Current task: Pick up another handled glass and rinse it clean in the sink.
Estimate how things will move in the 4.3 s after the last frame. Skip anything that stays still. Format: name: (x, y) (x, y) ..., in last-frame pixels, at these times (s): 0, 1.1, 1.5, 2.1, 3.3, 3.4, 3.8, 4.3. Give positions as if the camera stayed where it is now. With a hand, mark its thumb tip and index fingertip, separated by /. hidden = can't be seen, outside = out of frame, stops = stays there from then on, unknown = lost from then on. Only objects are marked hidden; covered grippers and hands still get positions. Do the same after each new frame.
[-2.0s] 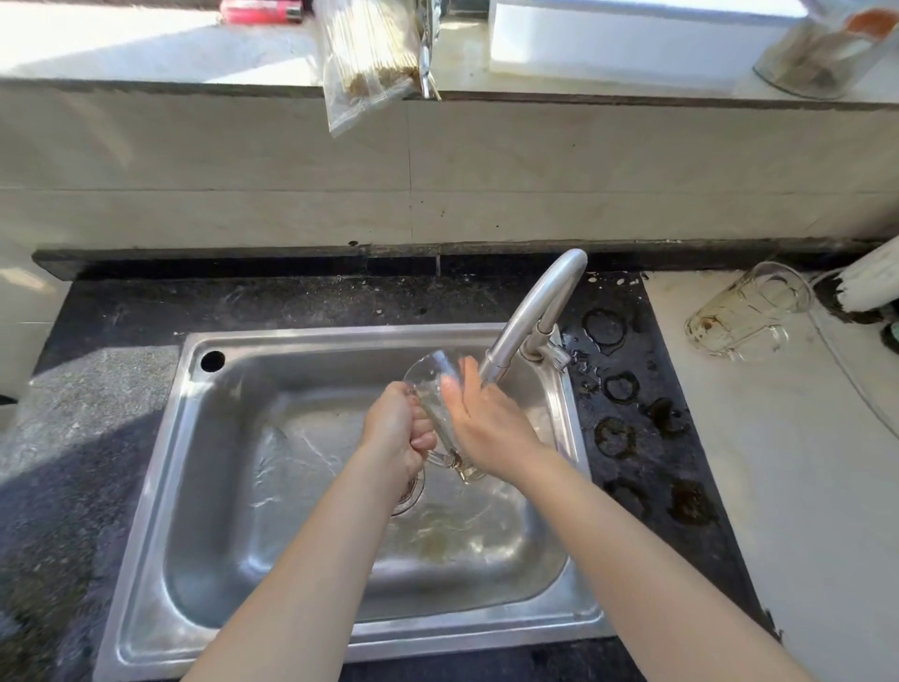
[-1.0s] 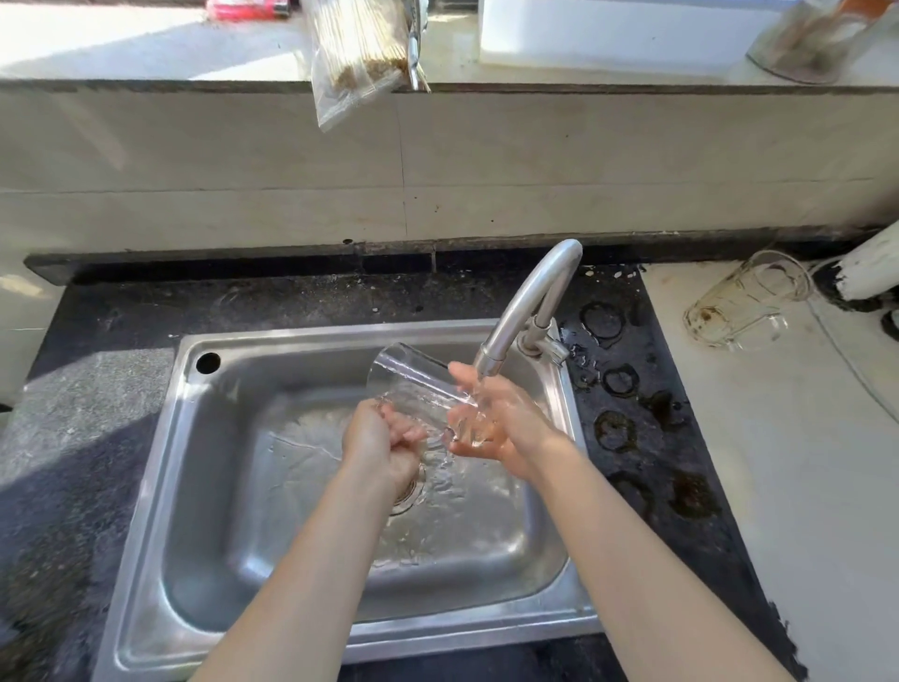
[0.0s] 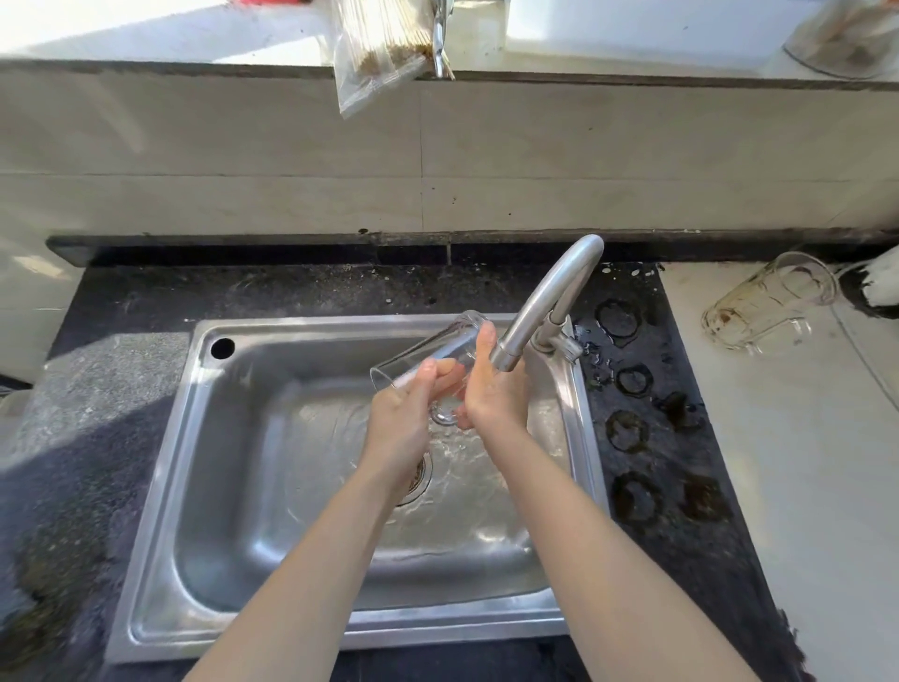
clear glass mug with handle: (433, 366) (457, 396) (454, 395) (490, 400) (474, 379) (465, 389) (439, 401) (475, 432)
left hand: (431, 364)/(460, 368) (446, 384)/(479, 397) (449, 323)/(439, 364) (501, 345)/(486, 348) (477, 329)/(440, 335) (476, 342)/(429, 330) (449, 339)/(424, 359) (456, 376)/(482, 411)
right hand: (486, 333)/(483, 354) (494, 345)/(489, 359) (489, 351)/(463, 376) (478, 445)/(515, 361) (470, 391)/(499, 384) (479, 366)/(473, 387) (473, 355)/(469, 389) (461, 368)/(465, 375)

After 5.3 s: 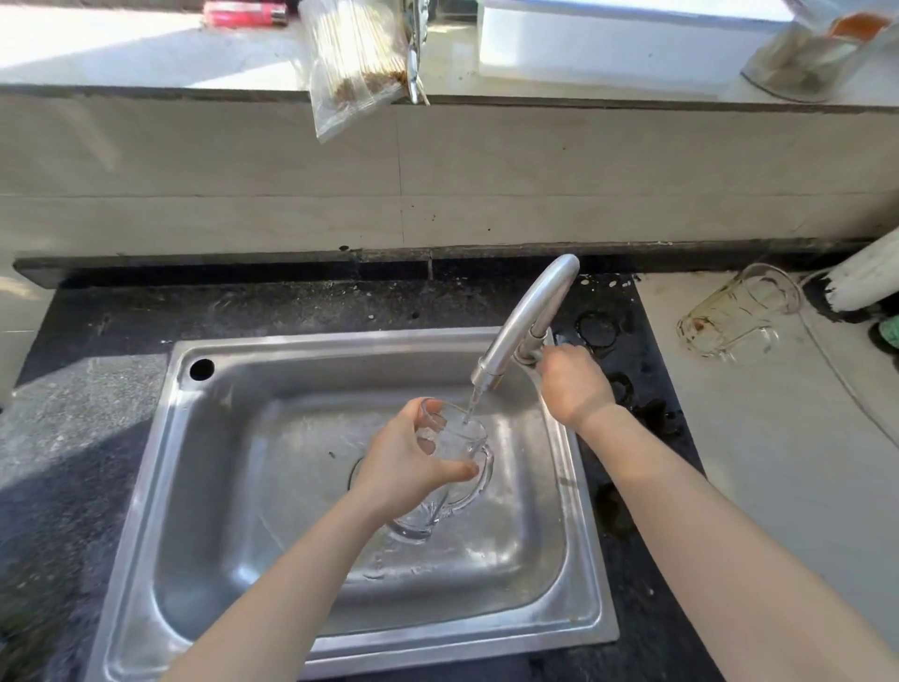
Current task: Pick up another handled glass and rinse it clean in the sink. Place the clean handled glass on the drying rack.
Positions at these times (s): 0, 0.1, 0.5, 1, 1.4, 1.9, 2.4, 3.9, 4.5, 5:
clear glass mug with handle: (438, 471) (437, 470) (457, 507) (472, 540) (397, 621) outside hidden hidden hidden hidden
left hand: (480, 464)/(446, 405) (478, 463)/(444, 405) (475, 448)/(459, 452) (461, 468)/(477, 501) (423, 492)/(451, 533) (612, 610)/(582, 616) unknown
right hand: (549, 371)/(546, 362) (555, 361)/(551, 363) (550, 365)/(572, 345) (467, 457)/(484, 452) (408, 524)/(446, 497) outside unknown

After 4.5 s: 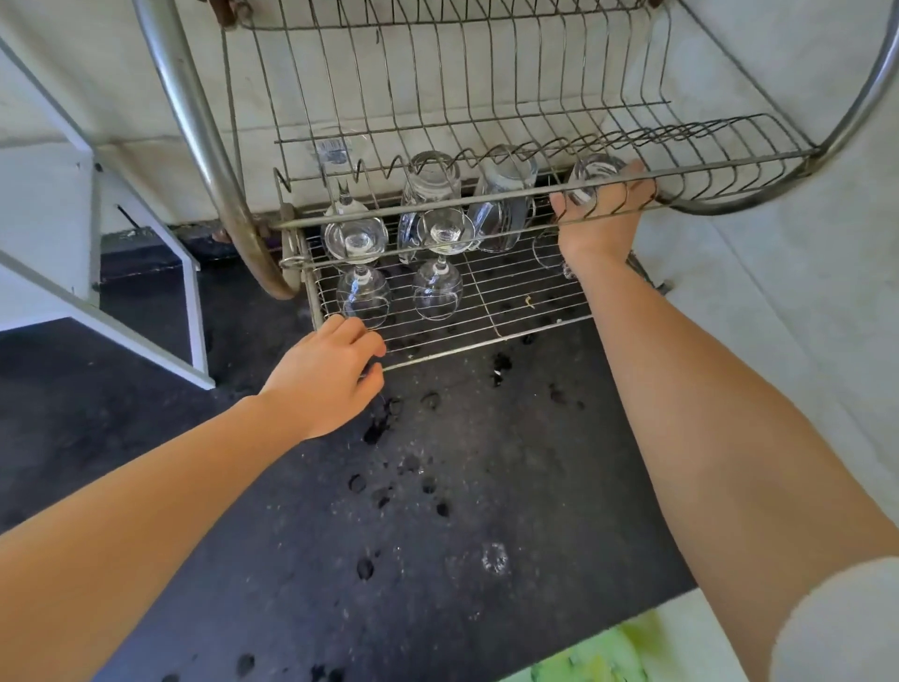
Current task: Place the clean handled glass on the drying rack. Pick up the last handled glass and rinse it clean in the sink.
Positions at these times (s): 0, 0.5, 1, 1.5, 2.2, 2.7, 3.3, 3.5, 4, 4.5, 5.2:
clear glass mug with handle: (583, 211) (577, 200) (572, 189) (564, 215) hidden hidden hidden hidden hidden hidden hidden
left hand: (375, 363)/(371, 360) (380, 363)/(374, 364) (378, 361)/(374, 362) (221, 473)/(230, 429) unknown

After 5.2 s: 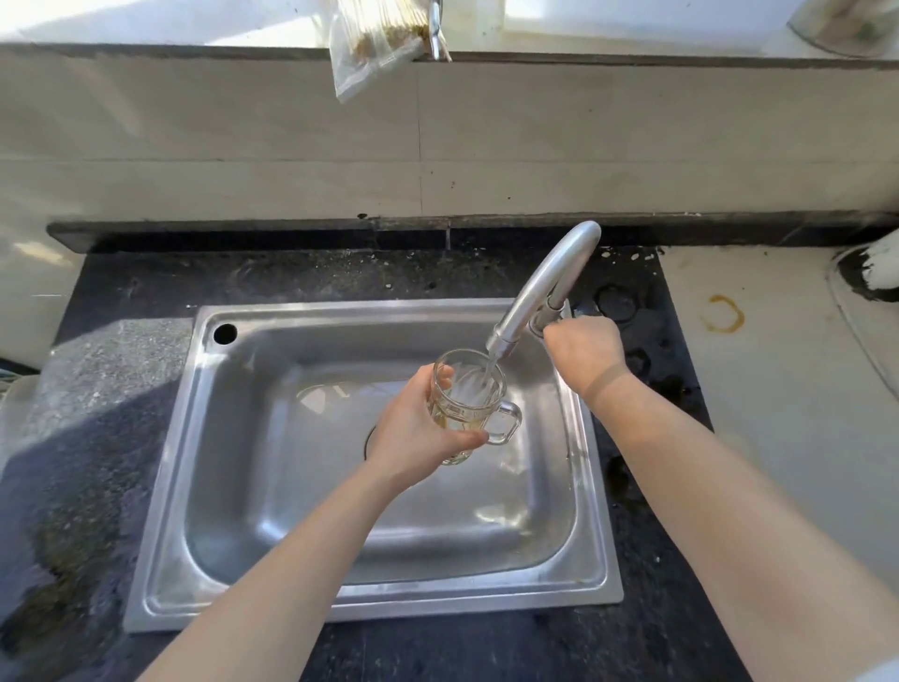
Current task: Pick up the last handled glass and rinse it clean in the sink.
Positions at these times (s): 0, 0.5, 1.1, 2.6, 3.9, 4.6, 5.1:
faceted glass mug with handle: (465, 405) (458, 406) (458, 406) (474, 477) (459, 371) (481, 354) (459, 372)
left hand: (487, 433)/(456, 375) (484, 437)/(454, 377) (463, 446)/(460, 377) (484, 460)/(476, 457) (412, 345)/(426, 364) (426, 366)/(450, 371) (426, 370)/(424, 391)
right hand: (577, 337)/(557, 331) (512, 393)/(506, 411) (496, 413)/(500, 441) (510, 420)/(509, 449) (460, 348)/(464, 348) (473, 318)/(490, 306) (467, 330)/(461, 326)

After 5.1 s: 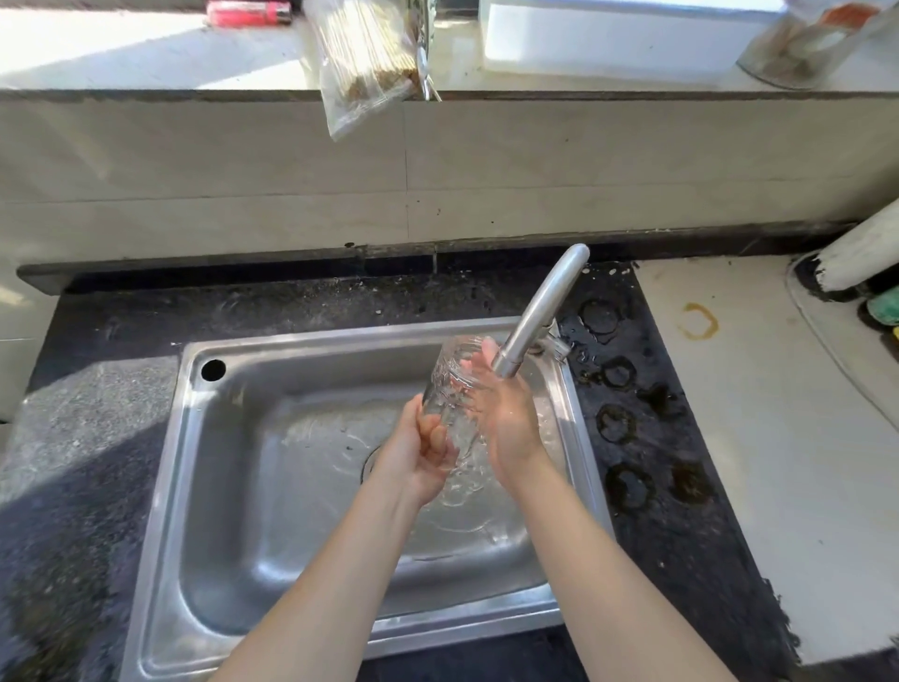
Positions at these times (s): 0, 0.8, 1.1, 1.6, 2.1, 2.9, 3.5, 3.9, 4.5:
faceted glass mug with handle: (461, 394) (460, 399) (466, 398) (467, 405) (466, 406) (443, 406) (469, 408) (472, 398) (473, 415)
left hand: (426, 394)/(427, 415) (414, 366)/(419, 384) (430, 358)/(432, 376) (436, 349)/(461, 362) (468, 358)/(456, 385) (438, 342)/(443, 387) (447, 341)/(445, 358) (465, 338)/(459, 362) (459, 346)/(440, 367)
right hand: (469, 352)/(461, 349) (487, 354)/(455, 380) (479, 369)/(463, 399) (481, 386)/(479, 404) (461, 424)/(497, 372) (452, 388)/(462, 401) (466, 392)/(456, 393) (461, 430)/(490, 372) (495, 369)/(482, 403)

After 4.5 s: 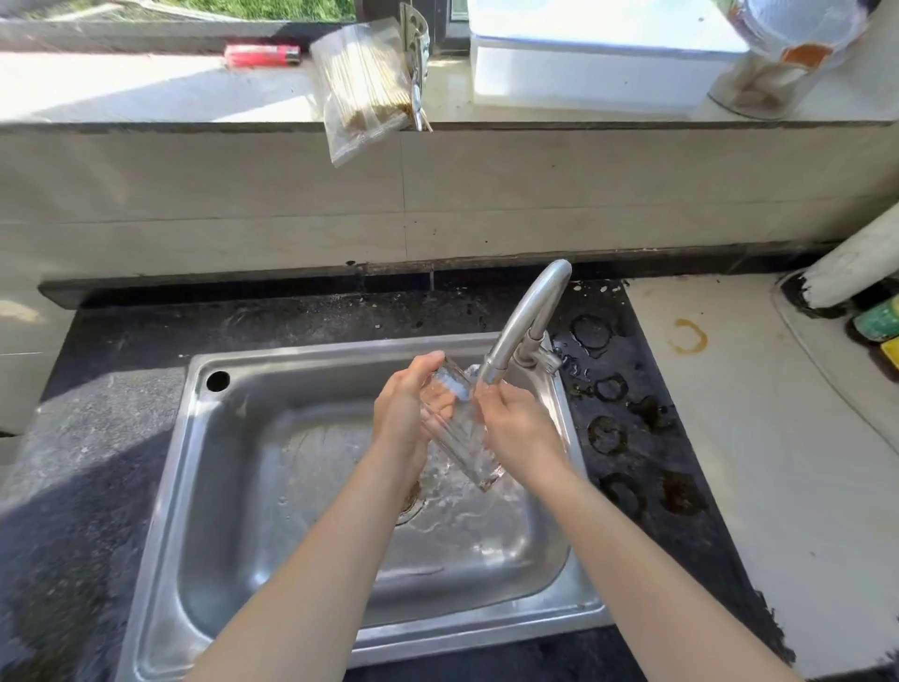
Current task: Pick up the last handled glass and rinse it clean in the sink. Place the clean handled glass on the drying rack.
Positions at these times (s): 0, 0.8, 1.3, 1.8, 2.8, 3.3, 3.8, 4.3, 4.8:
faceted glass mug with handle: (464, 422) (473, 434) (464, 429) (467, 445) (487, 485) (503, 553) outside hidden hidden
left hand: (450, 356)/(433, 376) (508, 448)/(475, 386) (499, 455)/(470, 395) (497, 439)/(465, 407) (470, 436)/(473, 472) (449, 496)/(454, 516) outside unknown
right hand: (484, 378)/(472, 411) (469, 424)/(448, 439) (539, 384)/(560, 369) (553, 352)/(551, 365) (467, 499)/(507, 442) (506, 581)/(556, 538) outside unknown

